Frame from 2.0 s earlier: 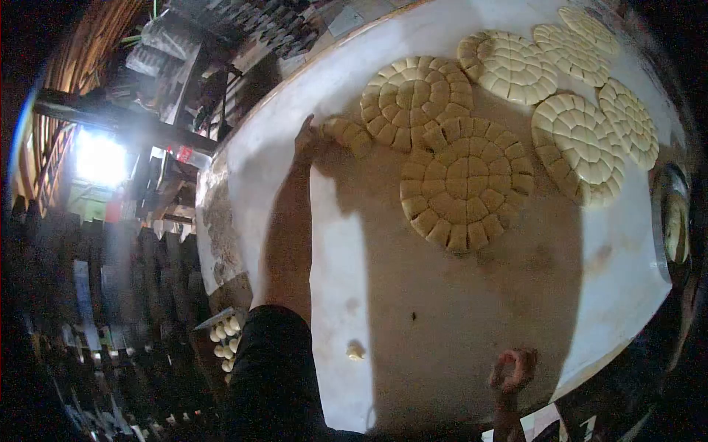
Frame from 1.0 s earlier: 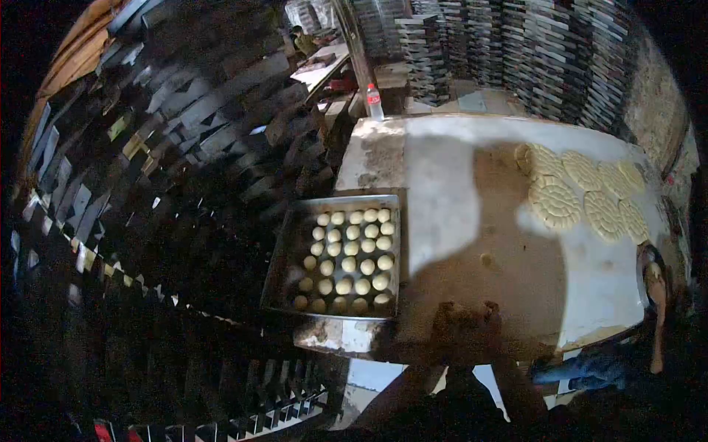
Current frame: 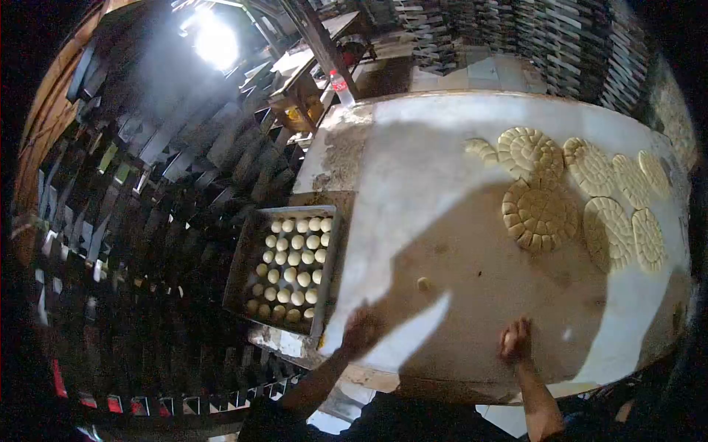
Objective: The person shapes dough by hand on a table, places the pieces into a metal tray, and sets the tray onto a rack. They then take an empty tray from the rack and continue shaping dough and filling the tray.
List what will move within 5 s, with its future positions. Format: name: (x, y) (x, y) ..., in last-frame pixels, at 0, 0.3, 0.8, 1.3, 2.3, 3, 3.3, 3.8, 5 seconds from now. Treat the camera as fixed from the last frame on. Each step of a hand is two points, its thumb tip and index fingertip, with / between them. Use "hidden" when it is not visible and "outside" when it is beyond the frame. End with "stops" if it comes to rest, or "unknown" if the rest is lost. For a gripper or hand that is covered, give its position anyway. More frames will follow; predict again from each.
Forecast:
small dough ball: hidden hidden hidden (292, 289) hidden hidden (247, 287) stops
left hand: (378, 325)/(376, 313) (417, 342)/(418, 338) (398, 334)/(401, 324) (242, 296)/(240, 291) (463, 205)/(462, 191) (415, 236)/(416, 233) (361, 308)/(358, 297) (352, 340)/(351, 332) (383, 329)/(385, 315)
right hand: (497, 336)/(506, 331) (471, 338)/(479, 334) (479, 320)/(485, 319) (274, 290)/(275, 277) (531, 336)/(532, 341) (542, 317)/(542, 323) (480, 326)/(481, 325) (436, 360)/(442, 354) (501, 331)/(508, 330)

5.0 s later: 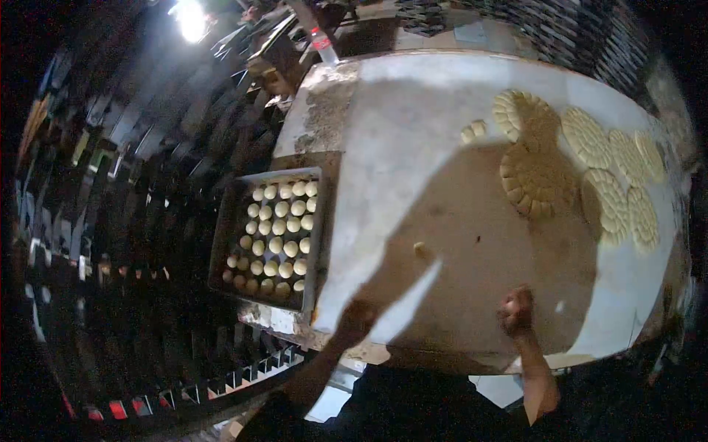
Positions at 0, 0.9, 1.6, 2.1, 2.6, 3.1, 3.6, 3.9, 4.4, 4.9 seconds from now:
small dough ball: hidden (280, 244) hidden hidden (237, 234) stops
small dough ball: hidden hidden hidden hidden (363, 243) (338, 301) hidden hidden hidden hidden
small dough ball: hidden hidden hidden hidden (380, 252) (398, 311) hidden hidden hidden hidden
left hand: (379, 300)/(380, 284) (243, 248)/(244, 240) (338, 195)/(333, 175) (486, 134)/(478, 121) (389, 247)/(388, 241) (343, 313)/(343, 304) (372, 302)/(367, 295) (425, 319)/(424, 309) (412, 302)/(414, 294) (397, 307)/(400, 296)
right hand: (502, 300)/(508, 299) (262, 244)/(264, 230) (440, 259)/(446, 260) (517, 299)/(520, 303) (497, 287)/(500, 292) (389, 314)/(409, 302) (490, 329)/(501, 325) (451, 319)/(462, 314) (466, 305)/(471, 297) (480, 277)/(485, 274)

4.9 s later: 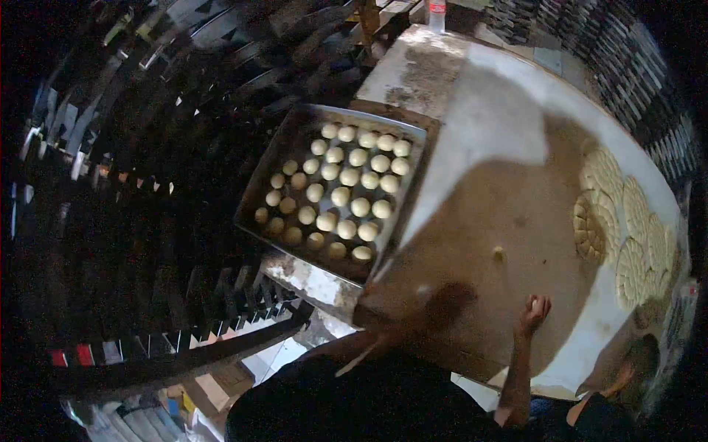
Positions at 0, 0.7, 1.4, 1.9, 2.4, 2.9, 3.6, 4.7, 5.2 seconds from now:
small dough ball: hidden hidden hidden hidden (461, 275) (418, 302) hidden hidden (304, 131)
small dough ball: hidden hidden hidden hidden (472, 280) (526, 340) hidden hidden (309, 120)
left hand: (461, 305)/(466, 294) (290, 152)/(282, 138) (547, 247)/(546, 232) (568, 219)/(557, 205) (464, 277)/(464, 269) (425, 316)/(420, 306) (462, 278)/(464, 268) (354, 194)/(356, 179) (279, 154)/(266, 134)
right hand: (534, 297)/(536, 295) (289, 140)/(290, 124) (545, 326)/(548, 328) (566, 325)/(567, 327) (495, 312)/(498, 307) (528, 346)/(533, 341) (545, 309)/(549, 308) (535, 303)/(535, 304) (299, 131)/(303, 118)

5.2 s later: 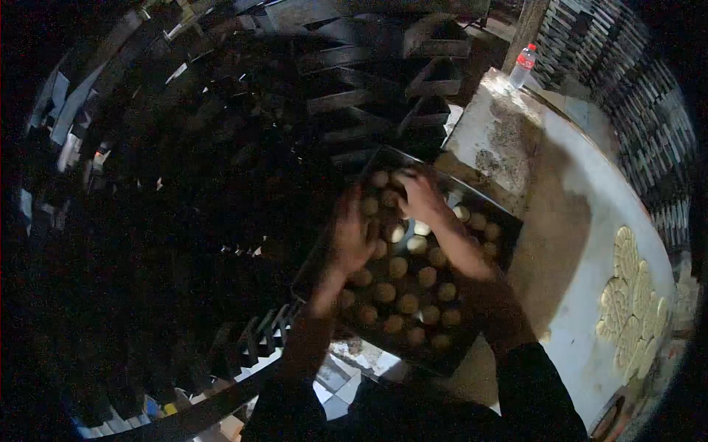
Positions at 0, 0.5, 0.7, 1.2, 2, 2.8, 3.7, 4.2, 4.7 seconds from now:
metal tray of dough balls: (407, 260) (411, 260) (423, 281) (445, 355) stops
metal tray with dark round stains: hidden hidden hidden hidden hidden (419, 317) (438, 277) (452, 263) (452, 263)
left hand: (372, 223)/(358, 192) (378, 327)/(356, 317) (379, 353)/(346, 336) (308, 393)/(285, 385) (312, 417)/(303, 416) (274, 409)/(307, 386) (337, 339)/(340, 322) (489, 412)/(486, 397) (597, 327)/(600, 312)
right hand: (397, 194)/(402, 176) (464, 342)/(479, 321) (463, 340)/(482, 317) unknown

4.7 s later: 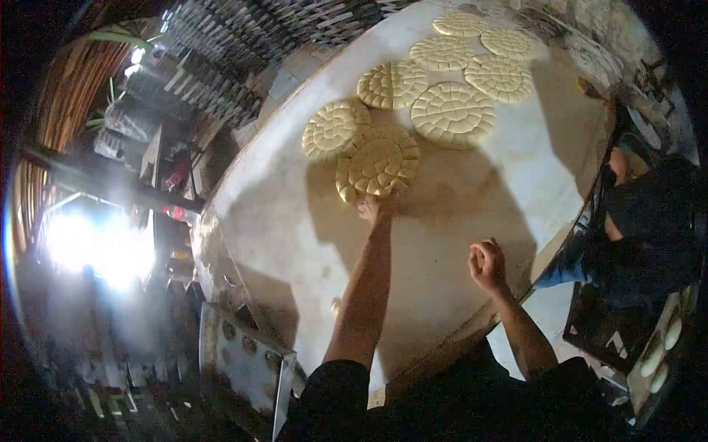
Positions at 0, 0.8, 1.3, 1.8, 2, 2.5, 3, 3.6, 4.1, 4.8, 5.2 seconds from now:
small dough ball: (364, 206) (354, 370) hidden hidden hidden hidden hidden hidden hidden hidden hidden
small dough ball: hidden (385, 343) (456, 303) hidden hidden hidden hidden hidden hidden hidden hidden
tiny dough scrap: (336, 306) (336, 306) (336, 306) (336, 306) (336, 306) (336, 306) (324, 363) hidden hidden hidden hidden
left hand: (386, 197)/(366, 194) (356, 364)/(353, 356) (357, 364)/(345, 359) (358, 357)/(354, 355) (373, 336)/(371, 332) (357, 338)/(353, 333) (308, 377)/(305, 366) (374, 353)/(370, 340) (388, 360)/(376, 353) (363, 409)/(361, 398) (371, 378)/(362, 371)
right hand: (475, 251)/(477, 247) (378, 352)/(379, 340) (439, 304)/(448, 296) (425, 276)/(426, 273) (399, 285)/(402, 281) (375, 280)/(381, 277) (311, 373)/(315, 365) (373, 328)/(387, 324) (391, 350)/(401, 337) (372, 387)/(375, 381) (419, 325)/(427, 314)

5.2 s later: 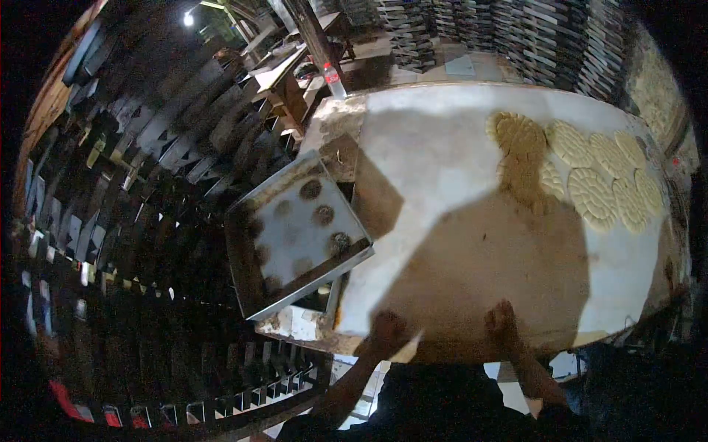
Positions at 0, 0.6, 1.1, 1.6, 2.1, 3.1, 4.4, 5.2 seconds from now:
cut dough chunk: hidden hidden hidden hidden hidden (482, 266) (421, 320) hidden
left hand: (403, 327)/(398, 316) (399, 316)/(397, 311) (385, 326)/(383, 315) (266, 296)/(262, 288) (429, 283)/(426, 262) (478, 272)/(477, 258) (424, 318)/(424, 313) (396, 275)/(391, 266)
right hand: (487, 311)/(497, 308) (492, 302)/(495, 298) (491, 297)/(495, 298) (263, 294)/(263, 285) (489, 279)/(493, 283) (521, 285)/(523, 289) (459, 312)/(465, 307) (460, 269)/(462, 266)

